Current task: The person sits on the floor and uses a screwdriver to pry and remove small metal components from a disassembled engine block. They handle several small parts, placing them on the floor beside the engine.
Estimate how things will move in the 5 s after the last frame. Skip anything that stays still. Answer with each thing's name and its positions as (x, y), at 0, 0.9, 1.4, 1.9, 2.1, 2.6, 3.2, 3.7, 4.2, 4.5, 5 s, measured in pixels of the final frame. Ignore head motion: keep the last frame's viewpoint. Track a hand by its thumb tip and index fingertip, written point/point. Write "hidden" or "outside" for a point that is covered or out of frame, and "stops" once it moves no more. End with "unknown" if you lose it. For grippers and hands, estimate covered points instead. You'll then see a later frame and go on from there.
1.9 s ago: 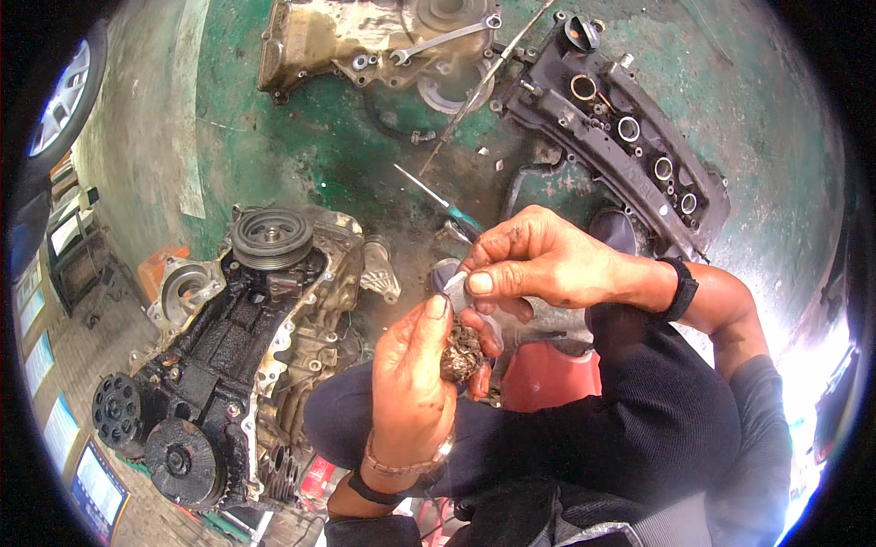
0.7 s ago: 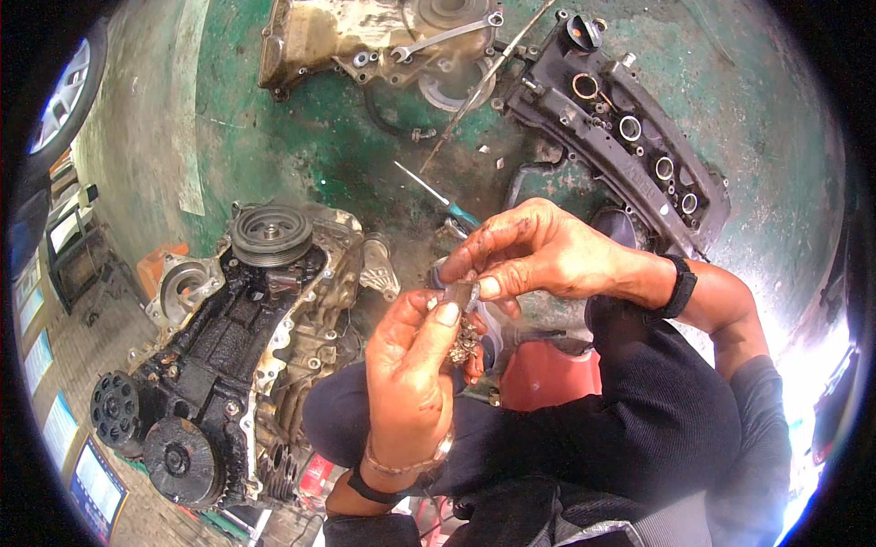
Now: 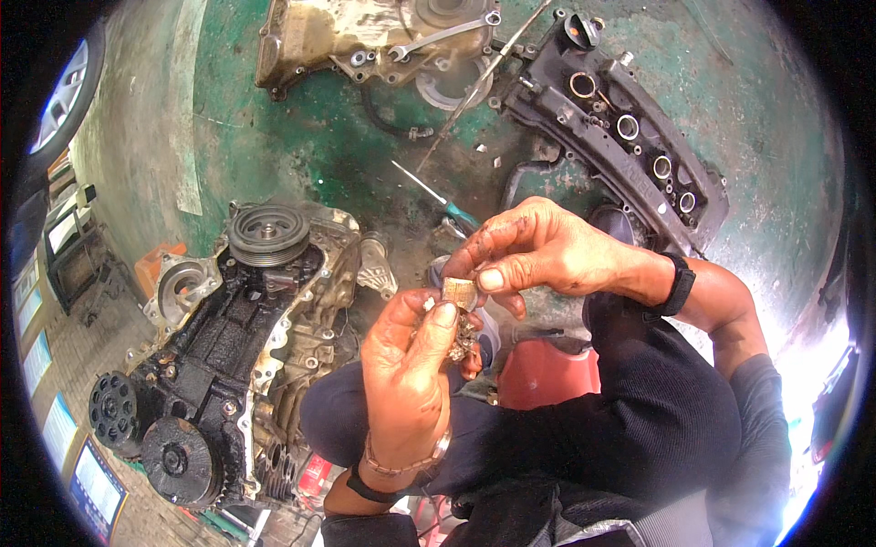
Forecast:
bunch of greasy bolts and small metal parts: (463, 339) (462, 342) (458, 341) (459, 347) (460, 350) (463, 352) (466, 352) (462, 354) (479, 360) (521, 361) (530, 371)
small flat rectangular metal piece: (458, 293) (465, 291) (469, 293) (463, 294) (466, 294) (469, 289) (469, 294) (472, 294) (469, 231) (468, 231) (477, 204)
left hand: (441, 307)/(449, 300) (444, 307)/(451, 293) (454, 311)/(457, 295) (441, 300)/(460, 297) (443, 299)/(468, 299) (444, 300)/(475, 307) (451, 301)/(476, 303) (446, 299)/(467, 308) (468, 309)/(484, 324) (513, 321)/(520, 333) (535, 348)/(538, 361)
right hand: (483, 291)/(452, 279) (483, 298)/(451, 280) (486, 302)/(456, 284) (484, 304)/(443, 274) (490, 299)/(449, 280) (481, 273)/(447, 288) (479, 286)/(442, 289) (484, 309)/(437, 299) (477, 245)/(457, 232) (498, 238)/(478, 217) (496, 210)/(489, 191)

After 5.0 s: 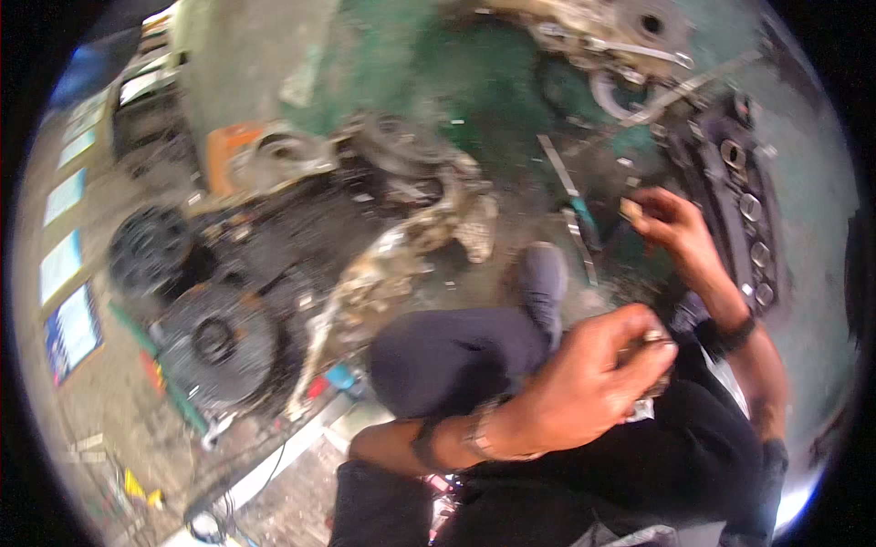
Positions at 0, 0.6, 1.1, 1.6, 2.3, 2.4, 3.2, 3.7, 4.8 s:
bunch of greasy bolts and small metal parts: (653, 372) (636, 392) (641, 392) (635, 390) (653, 390) (654, 387) (669, 378) (658, 391) (645, 398)
small flat rectangular metal piece: (631, 209) (642, 183) (638, 167) stops
left hand: (667, 352)/(661, 365) (658, 378)/(655, 383) (660, 378)/(657, 383) (651, 375)/(654, 378) (669, 374)/(672, 376) (671, 374)/(674, 376) (691, 364)/(679, 372) (673, 384)/(676, 380) (657, 374)/(663, 379)
right hand: (636, 223)/(631, 204) (632, 197)/(638, 176) (626, 227)/(625, 212) (625, 230)/(625, 219) (632, 228)/(631, 218) (633, 228)/(633, 219) (642, 223)/(638, 212) (638, 226)/(635, 212) (629, 227)/(630, 214)

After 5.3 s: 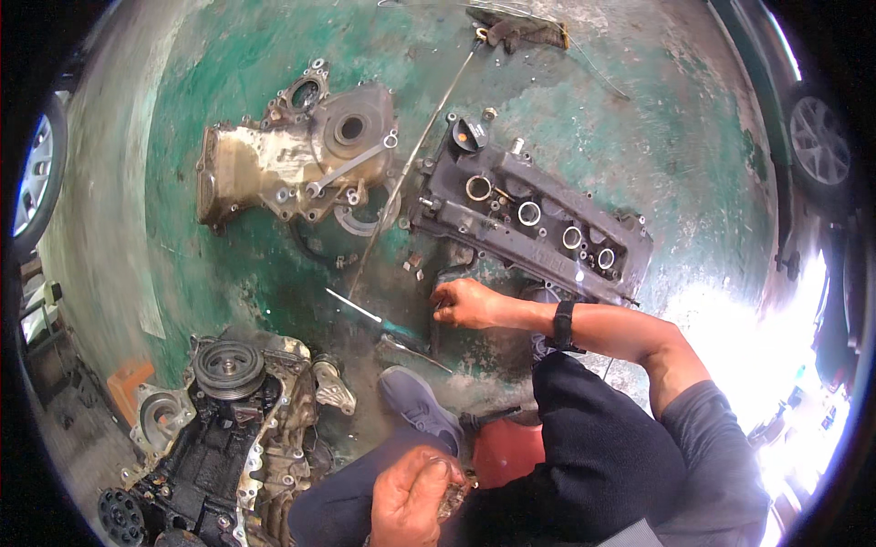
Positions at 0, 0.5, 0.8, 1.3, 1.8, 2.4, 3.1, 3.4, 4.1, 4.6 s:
bunch of greasy bolts and small metal parts: (450, 498) (443, 506) (441, 503) (453, 493) (434, 478) (409, 473) (413, 475) (414, 488) (430, 481) (439, 482)
silver metal nut: (489, 114) (489, 114) (488, 114) (488, 114) (444, 271) (416, 350) (400, 340) (404, 295) (381, 245) (381, 245)
left hand: (445, 458)/(457, 479) (435, 463)/(457, 476) (437, 469)/(457, 462) (445, 464)/(468, 460) (407, 445)/(429, 454) (396, 435)/(411, 420) (405, 446)/(415, 426) (399, 452)/(413, 435) (416, 452)/(426, 437) (456, 466)/(462, 448)
right hand: (437, 319)/(434, 304) (431, 319)/(430, 304) (481, 123)/(474, 111) (486, 116)/(487, 102) (463, 256)/(424, 265) (426, 334)/(411, 353) (417, 350)/(400, 339) (409, 300)/(417, 295) (426, 325)/(428, 309) (445, 335)/(440, 322)

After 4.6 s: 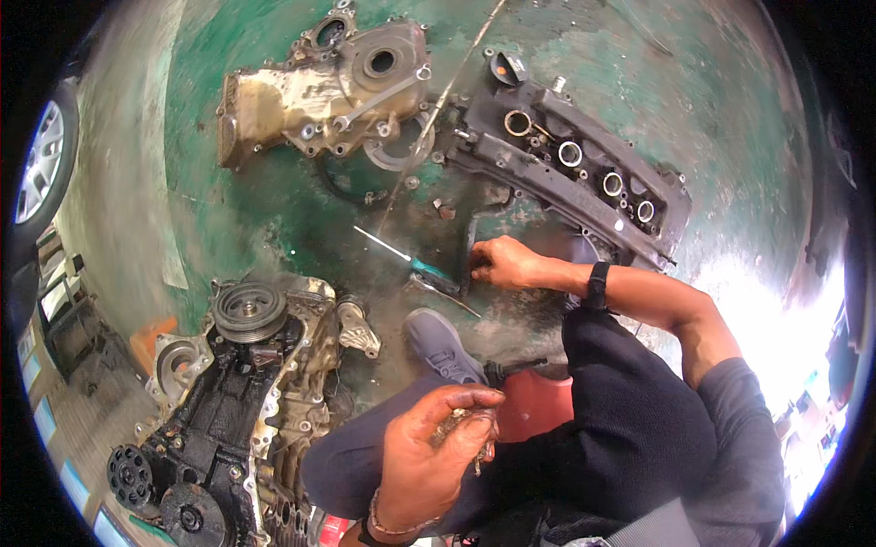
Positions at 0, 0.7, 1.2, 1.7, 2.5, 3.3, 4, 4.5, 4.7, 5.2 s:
bunch of greasy bolts and small metal parts: (465, 433) (487, 449) (472, 455) (490, 447) (459, 486) (460, 488) (461, 489) (460, 492) (457, 492) (466, 492)
oil-stained aluminium timing cover: (324, 93) (324, 93) (324, 93) (324, 93) (326, 93) (324, 104) (377, 121) (411, 134) (432, 140) (511, 149)
silver combination wrench: (382, 98) (382, 98) (382, 98) (382, 98) (382, 98) (371, 122) (423, 165) (478, 188) (508, 193) (606, 215)
left hand: (484, 416)/(492, 397) (497, 415)/(513, 422) (466, 405)/(490, 431) (488, 401)/(507, 408) (450, 442)/(472, 446) (452, 448)/(469, 445) stops
right hand: (476, 277)/(471, 263) (489, 272)/(487, 256) (493, 271)/(492, 259) (492, 273)/(495, 259) (411, 50)/(436, 46) (394, 57)/(409, 72) (480, 98)/(485, 100) (544, 124)/(540, 108) (575, 129)/(569, 110) (681, 163)/(667, 145)

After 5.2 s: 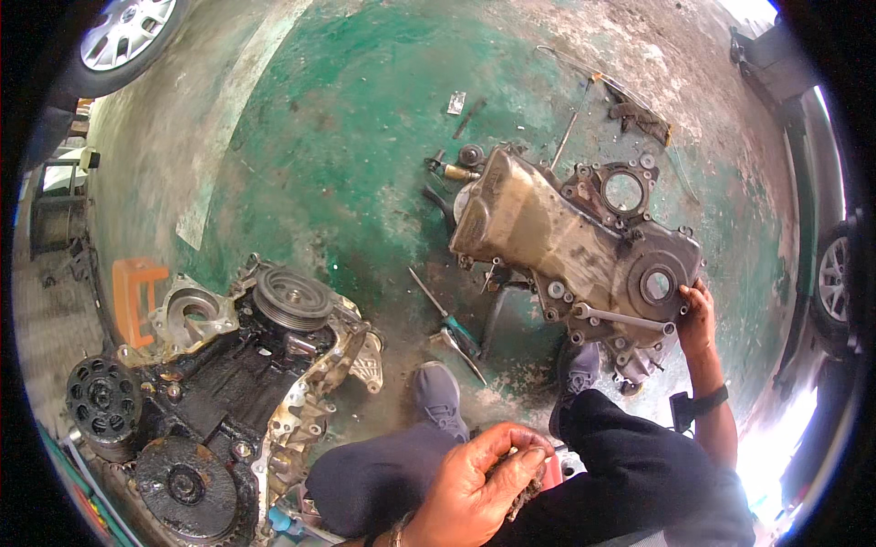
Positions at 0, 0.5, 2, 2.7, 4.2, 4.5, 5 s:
bunch of greasy bolts and small metal parts: (527, 492) (524, 505) (511, 502) (498, 509) (521, 505) (533, 500) (557, 494)
oil-stained aluminium timing cover: (575, 250) (605, 268) (582, 255) (581, 253) (581, 236) (561, 203) (564, 201)
silver combination wrench: (623, 319) (650, 350) hidden (656, 341) (646, 328) (642, 293) (641, 286)
left hand: (529, 450)/(540, 451) (529, 467)/(539, 463) (516, 463)/(524, 459) (504, 454)/(496, 448) (543, 495)/(551, 490) (550, 478)/(561, 473) (575, 459)/(579, 462)
right hand: (687, 289)/(680, 274) (698, 325)/(690, 324) (671, 329)/(675, 332) (662, 329)/(669, 327) (667, 313)/(656, 320) (655, 298)/(645, 306) (655, 291)/(648, 298)

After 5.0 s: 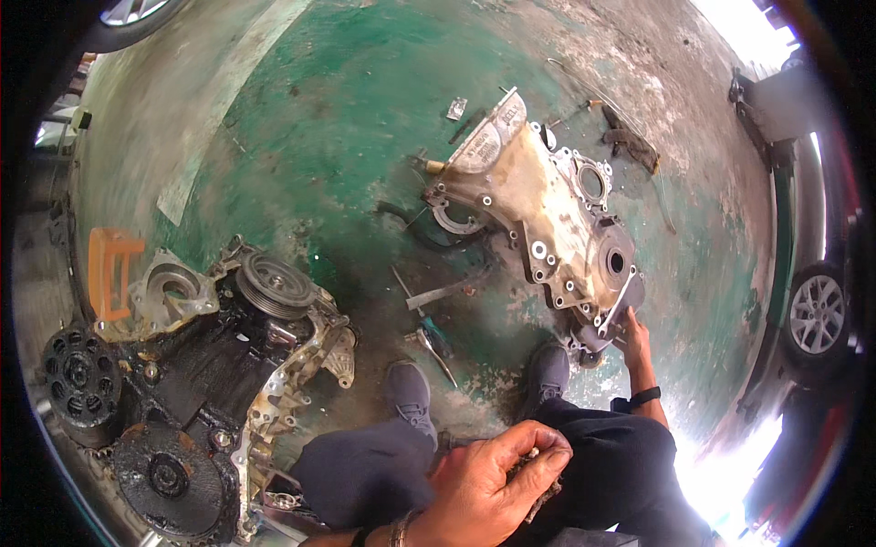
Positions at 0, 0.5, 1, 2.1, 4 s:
bunch of greasy bolts and small metal parts: (542, 490) (539, 491) (477, 416) hidden hidden
small silvery plastic packet: (456, 108) (456, 108) (456, 108) (519, 111) (387, 362)
left hand: (559, 456)/(562, 459) (544, 456)/(555, 453) (469, 390)/(486, 391) (379, 380)/(398, 384) (354, 353)/(393, 328)
right hand: (628, 309)/(620, 315) (672, 188)/(672, 186) (496, 87)/(496, 82) (526, 106)/(524, 105) (437, 369)/(417, 341)

